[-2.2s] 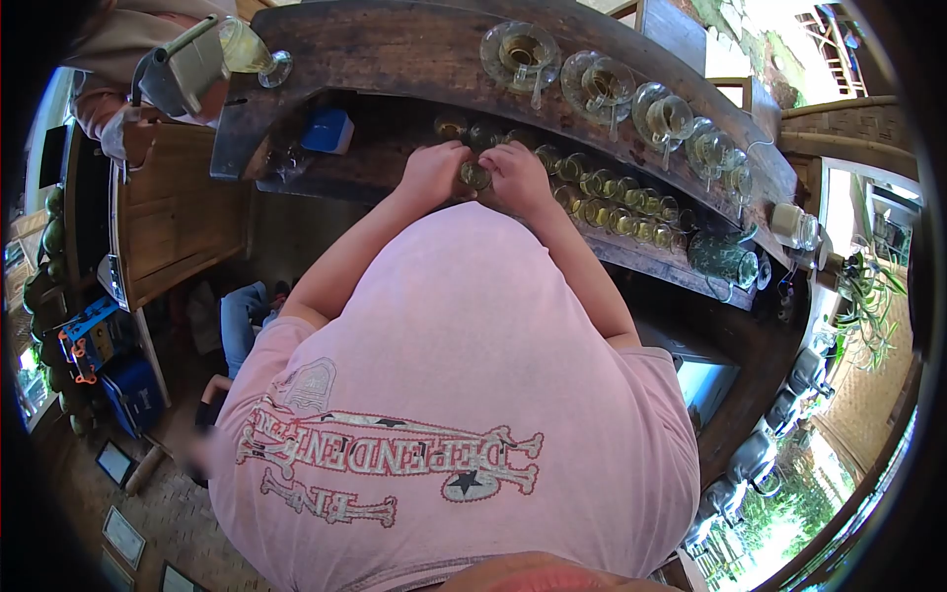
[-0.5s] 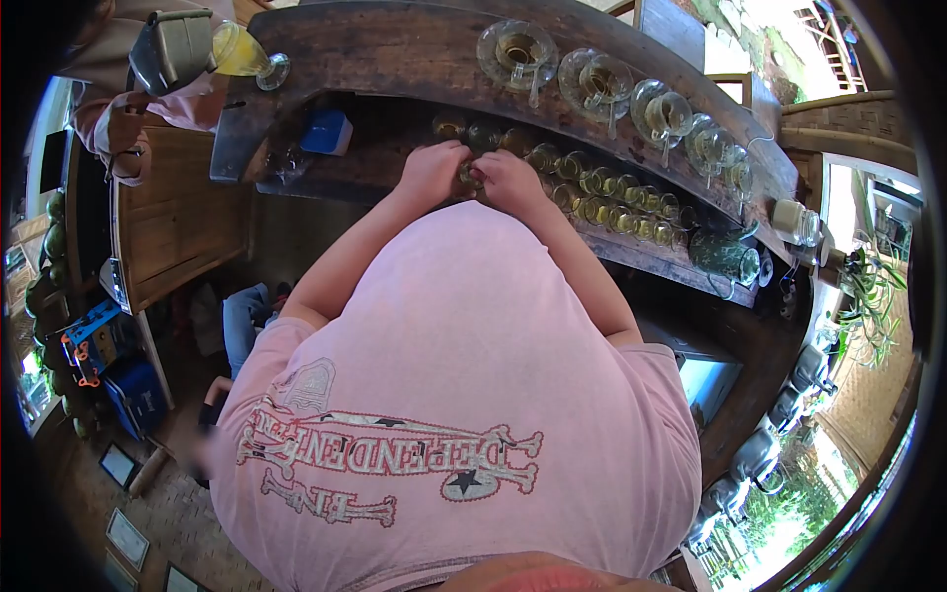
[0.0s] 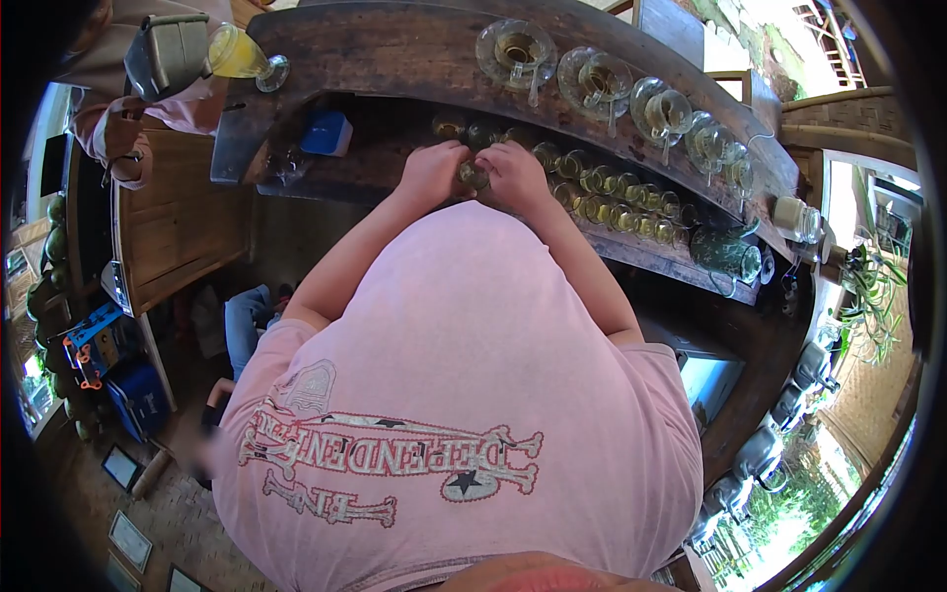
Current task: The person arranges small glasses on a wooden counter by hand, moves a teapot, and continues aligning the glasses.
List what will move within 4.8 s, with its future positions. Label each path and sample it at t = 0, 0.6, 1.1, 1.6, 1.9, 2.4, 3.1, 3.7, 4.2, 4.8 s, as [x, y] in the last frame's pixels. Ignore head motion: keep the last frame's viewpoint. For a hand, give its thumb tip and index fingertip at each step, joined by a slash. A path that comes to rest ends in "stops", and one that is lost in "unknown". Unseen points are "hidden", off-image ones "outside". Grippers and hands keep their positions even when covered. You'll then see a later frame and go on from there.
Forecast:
metal teaspoon: hidden hidden [474, 167] [493, 170] [539, 216] [660, 287] [686, 238] [688, 231] stops
small glass of yellowish tea: hidden hidden hidden hidden hidden [681, 239] [681, 239] [662, 236] [636, 223] [382, 183]
small glass of yellowish tea: hidden hidden hidden hidden hidden [688, 218] [688, 218] [676, 243] [698, 260] [443, 153]
left hand: [470, 187]/[467, 159] [472, 190]/[469, 160] [470, 189]/[469, 157] [476, 190]/[481, 152] [483, 197]/[492, 165] [593, 251]/[602, 232] [656, 244]/[673, 220] [651, 248]/[667, 225] [633, 235]/[643, 201] [396, 185]/[368, 166]
right hand: [483, 161]/[483, 161] [486, 161]/[483, 161] [480, 172]/[476, 171] [511, 177]/[509, 174] [565, 235]/[557, 227] [666, 299]/[668, 293] [669, 253]/[690, 240] [662, 239]/[688, 228] [682, 256]/[708, 238] [443, 168]/[439, 125]

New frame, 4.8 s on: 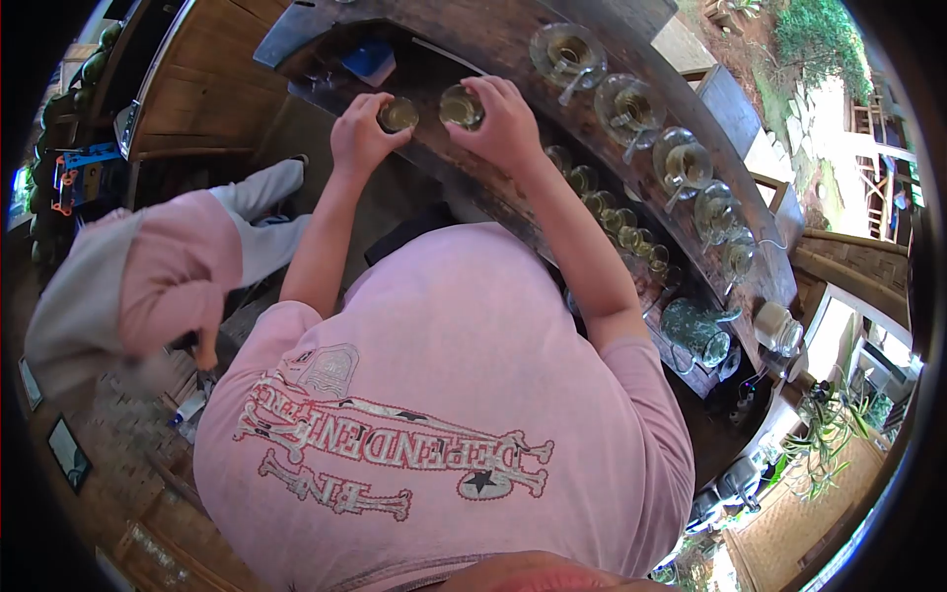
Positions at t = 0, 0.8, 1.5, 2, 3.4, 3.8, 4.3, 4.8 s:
small glass of yellowish tea: [395, 115] [411, 117] [437, 119] [455, 121] [411, 116] stops
small glass of yellowish tea: [460, 107] [430, 85] stops
left hand: [407, 123]/[391, 95] [415, 130]/[410, 97] [454, 140]/[463, 108] [453, 136]/[462, 105] [629, 296]/[657, 289] [625, 288]/[650, 274] [603, 262]/[616, 242] [437, 155]/[423, 129]
right hand: [454, 120]/[468, 80] [428, 101]/[436, 64] [475, 103]/[473, 84] [475, 105]/[471, 81] [639, 310]/[665, 298] [641, 298]/[664, 286] [651, 302]/[676, 294] [520, 152]/[526, 119]

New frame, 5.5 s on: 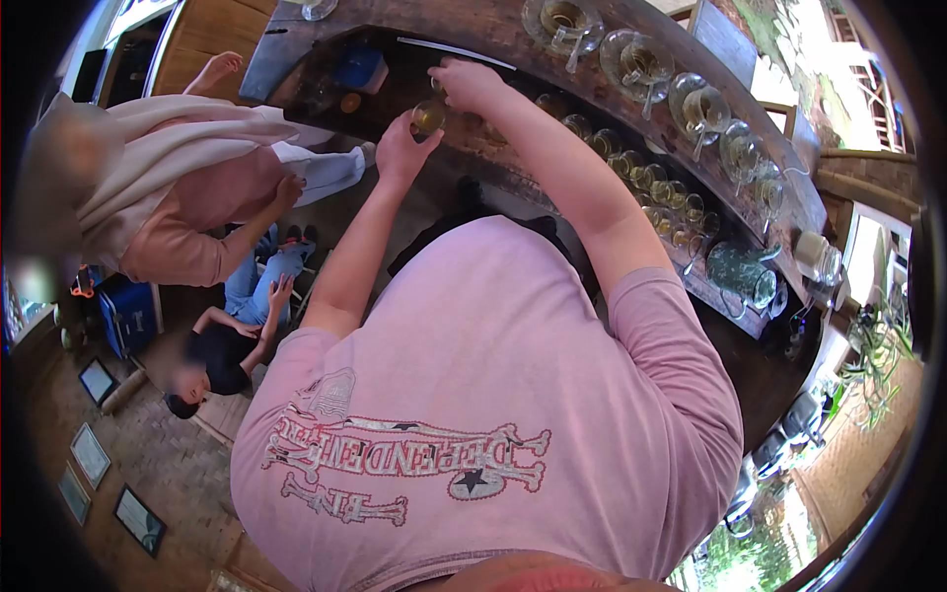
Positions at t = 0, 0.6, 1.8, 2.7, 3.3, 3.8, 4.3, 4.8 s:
green and white mottled teapot: [741, 274] [741, 274] [741, 274] [765, 303] [709, 310] [711, 310] [716, 312] [718, 312]
small glass of yellowish tea: [428, 117] [463, 120] [489, 123] stops
small glass of yellowish tea: [441, 81] [476, 88] [514, 97] stops
left hand: [440, 130]/[417, 109] [477, 137]/[459, 109] [622, 204]/[635, 184] [775, 332]/[793, 328] [718, 321]/[733, 302] [710, 310]/[723, 288] [713, 312]/[727, 288] [716, 314]/[724, 289]
right hand: [451, 91]/[431, 72] [490, 100]/[474, 74] [710, 296]/[718, 289] [754, 336]/[745, 333] [715, 342]/[714, 355] [719, 338]/[723, 352] [725, 340]/[729, 356] [728, 341]/[732, 357]

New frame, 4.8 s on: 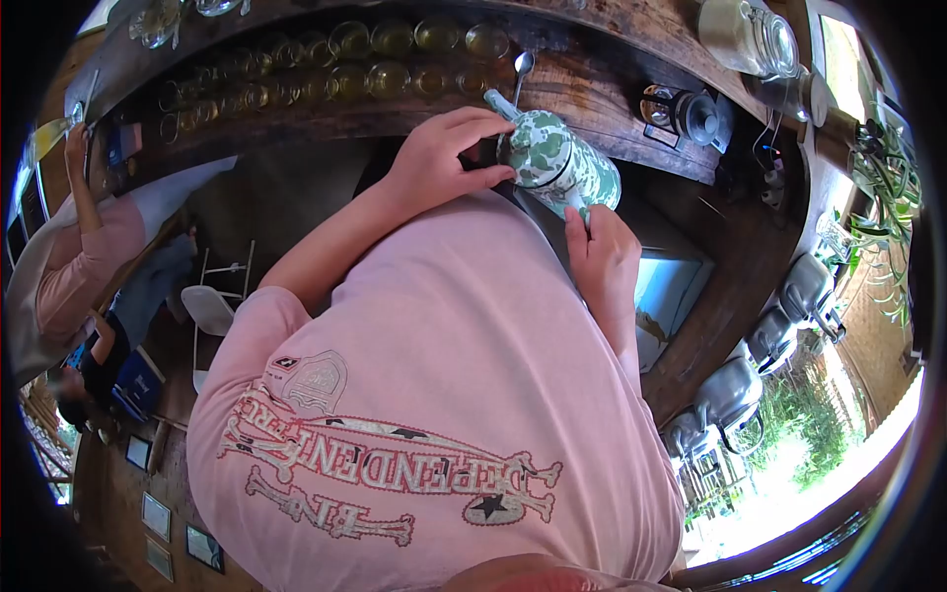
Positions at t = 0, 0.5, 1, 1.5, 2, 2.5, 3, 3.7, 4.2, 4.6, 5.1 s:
metal teaspoon: [521, 74] [521, 74] [521, 74] [521, 74] [521, 74] [521, 74] [521, 74] [521, 74] [532, 83] [519, 104] [477, 100]
green and white mottled teapot: [562, 163] [562, 162] [565, 161] [564, 160] [566, 160] [595, 151] [630, 108] [622, 107] stops
left hand: [509, 172]/[510, 126] [505, 171]/[507, 123] [508, 172]/[506, 124] [509, 173]/[508, 123] [511, 169]/[515, 120] [601, 172]/[621, 149] [628, 134]/[651, 113] [426, 141]/[428, 113] [375, 111]/[381, 83] [371, 102]/[381, 76] [375, 97]/[382, 68]
right hand: [568, 208]/[591, 234] [568, 204]/[593, 230] [569, 208]/[591, 230] [569, 206]/[592, 230] [576, 204]/[598, 226] [610, 194]/[601, 214] [631, 150]/[615, 159] [511, 94]/[525, 89] [517, 89]/[529, 83] [523, 126]/[518, 128] [485, 93]/[487, 89]

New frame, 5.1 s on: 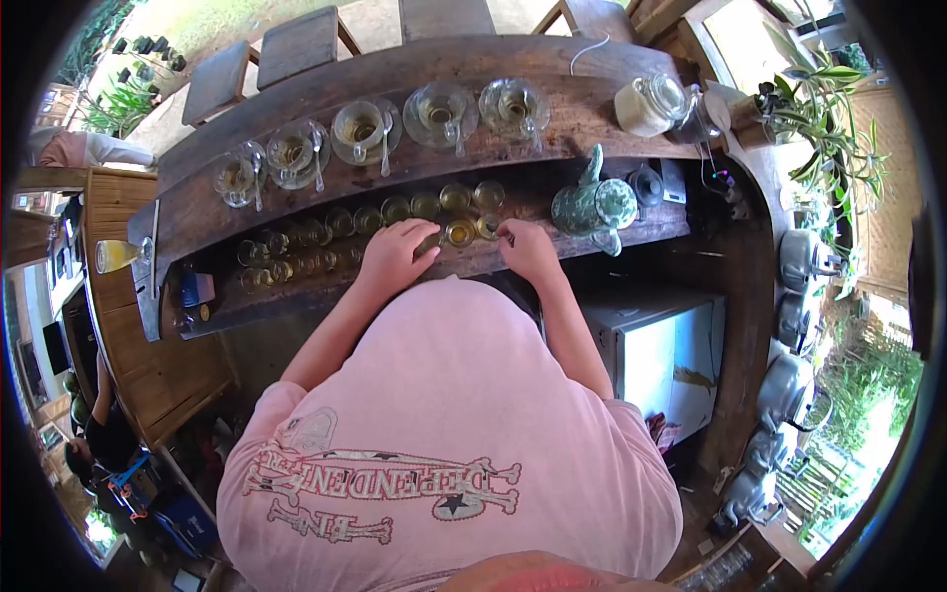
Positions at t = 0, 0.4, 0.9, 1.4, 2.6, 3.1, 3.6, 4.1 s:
left hand: [434, 247]/[435, 227] [472, 246]/[470, 224] [491, 244]/[483, 208] [484, 246]/[481, 212] [486, 235]/[484, 214] stops
right hand: [503, 231]/[503, 229] [491, 223]/[491, 220] [495, 221]/[496, 218] [494, 221]/[496, 220] [498, 215]/[499, 213] [492, 220]/[494, 220] [490, 217]/[493, 217] [495, 213]/[497, 213]

